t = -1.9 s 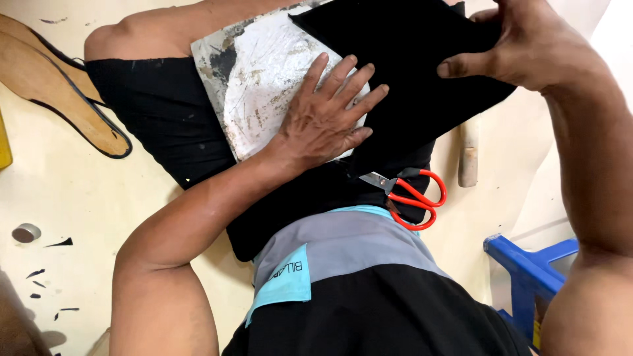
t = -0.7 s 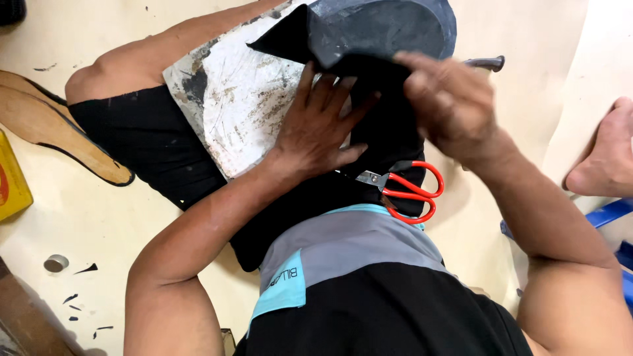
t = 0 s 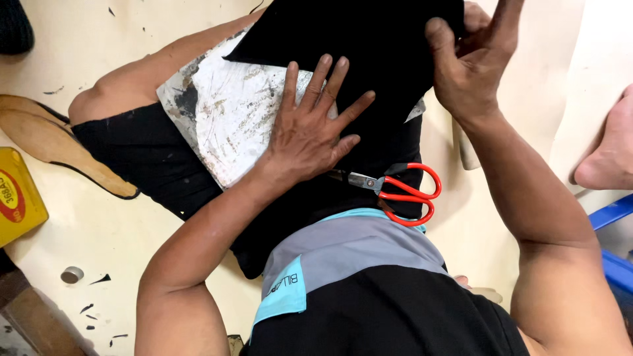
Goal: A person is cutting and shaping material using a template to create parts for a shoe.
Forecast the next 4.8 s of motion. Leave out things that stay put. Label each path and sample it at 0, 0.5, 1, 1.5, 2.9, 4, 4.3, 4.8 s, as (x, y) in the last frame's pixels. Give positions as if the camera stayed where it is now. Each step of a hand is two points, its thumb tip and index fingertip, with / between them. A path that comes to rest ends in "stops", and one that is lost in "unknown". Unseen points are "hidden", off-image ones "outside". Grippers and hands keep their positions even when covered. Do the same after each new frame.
black fabric-lined shoe upper piece: (366, 49) (356, 43) (358, 71) (353, 77) (333, 62) (331, 41) (322, 45) (309, 48)
left hand: (363, 142)/(380, 94) (359, 181)/(374, 116) (345, 141)/(313, 72) (344, 137)/(300, 75) (346, 125)/(292, 54) (370, 140)/(374, 95) (380, 131)/(386, 91) (382, 129)/(379, 79)
right hand: (438, 9)/outside (418, 31)/outside (389, 48)/outside (335, 46)/outside (342, 62)/(345, 6) (381, 41)/outside (369, 35)/outside (348, 17)/outside

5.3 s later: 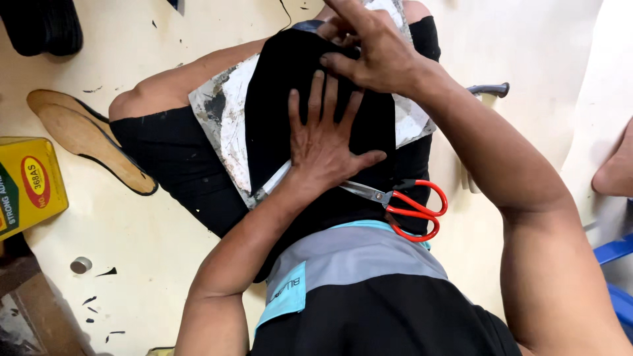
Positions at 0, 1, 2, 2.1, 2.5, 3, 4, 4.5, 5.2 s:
black fabric-lined shoe upper piece: (307, 84) (300, 63) (309, 71) (313, 73) (315, 80) (301, 88) (310, 89) (309, 99) (286, 101)
left hand: (380, 152)/(357, 86) (314, 131)/(277, 84) (309, 123)/(272, 82) (310, 119)/(274, 79) (326, 103)/(315, 55) (280, 129)/(271, 91) (283, 131)/(252, 83) (195, 129)/(182, 106) (274, 139)/(253, 102)
right hand: (325, 56)/outside (301, 139)/(296, 78) (324, 121)/(344, 55) (337, 124)/(355, 63) (342, 119)/(354, 64) (334, 119)/(334, 64) (368, 186)/(370, 125) (383, 177)/(367, 155) (405, 79)/(429, 45)

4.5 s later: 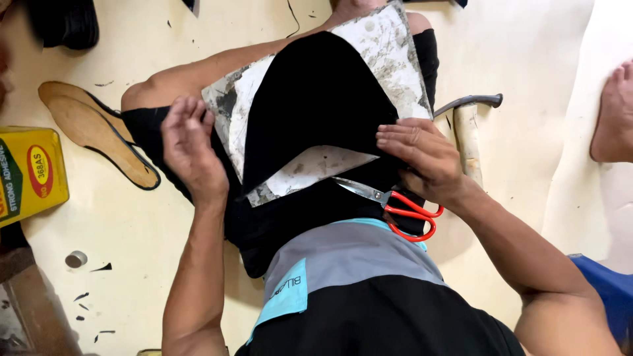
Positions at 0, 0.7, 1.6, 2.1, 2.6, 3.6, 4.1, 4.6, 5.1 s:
black fabric-lined shoe upper piece: (316, 97) (295, 98) (290, 108) (299, 44) (322, 44) (341, 32) (344, 28) (342, 36) (272, 91)
left hand: (207, 121)/(196, 100) (281, 135)/(264, 98) (261, 134)/(247, 97) (268, 114)/(256, 75) (285, 96)/(271, 46) (279, 101)/(264, 51) (279, 92)/(272, 59) (281, 63)/(235, 18) (279, 83)/(275, 29)
right hand: (384, 171)/(369, 152) (406, 83)/(428, 53) (408, 121)/(378, 80) (398, 74)/(418, 65) (403, 81)/(403, 62) (409, 75)/(422, 53) (412, 74)/(428, 49) (374, 129)/(389, 115) (379, 142)/(384, 155)

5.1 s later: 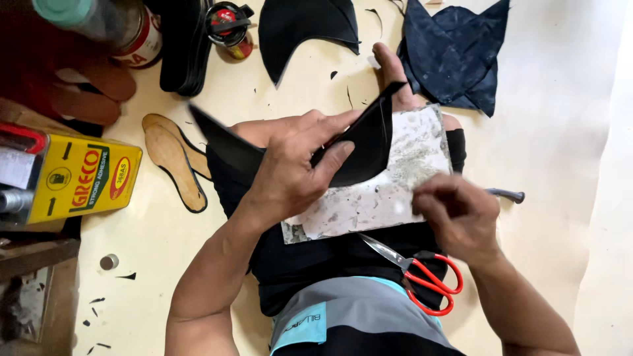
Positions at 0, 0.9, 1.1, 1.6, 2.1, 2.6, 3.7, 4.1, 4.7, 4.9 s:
black fabric-lined shoe upper piece: (341, 148) (323, 139) (356, 119) (356, 148) (336, 151) (342, 152) (316, 159) (318, 162) (337, 150) (341, 151)
left hand: (348, 144)/(352, 111) (366, 163)/(385, 163) (369, 197)/(382, 196) (364, 202)/(374, 206) (370, 206)/(370, 191) (388, 234)/(369, 240) (354, 214)/(349, 218) (354, 221)/(347, 222) (366, 194)/(362, 194) (361, 193)/(360, 190)
right hand: (410, 202)/(414, 213) (422, 179)/(415, 173) (399, 207)/(386, 206) (379, 234)/(370, 231) (388, 208)/(391, 203) (390, 203)/(397, 197) (371, 210)/(366, 211) (367, 203)/(372, 202) (389, 178)/(396, 190) (384, 199)/(413, 205)

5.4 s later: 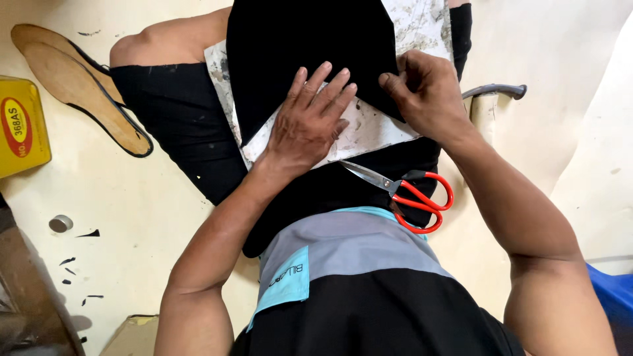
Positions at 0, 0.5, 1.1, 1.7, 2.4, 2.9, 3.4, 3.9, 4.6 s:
black fabric-lined shoe upper piece: (312, 40) (321, 33) (322, 37) (322, 39) (325, 37) stops
left hand: (345, 116)/(353, 86) (363, 113)/(374, 80) (367, 112)/(378, 83) (372, 103)/(380, 88) (371, 103)/(390, 92) (372, 120)/(389, 84) (371, 121)/(388, 91) (379, 138)/(395, 94) (398, 145)/(409, 100)
right hand: (384, 75)/(411, 87) (388, 82)/(421, 75) (399, 92)/(418, 82) (400, 89)/(414, 91) (402, 93)/(417, 91) (405, 93)/(413, 92) (407, 88)/(426, 73) (404, 89)/(431, 75) (430, 72)/(446, 79)

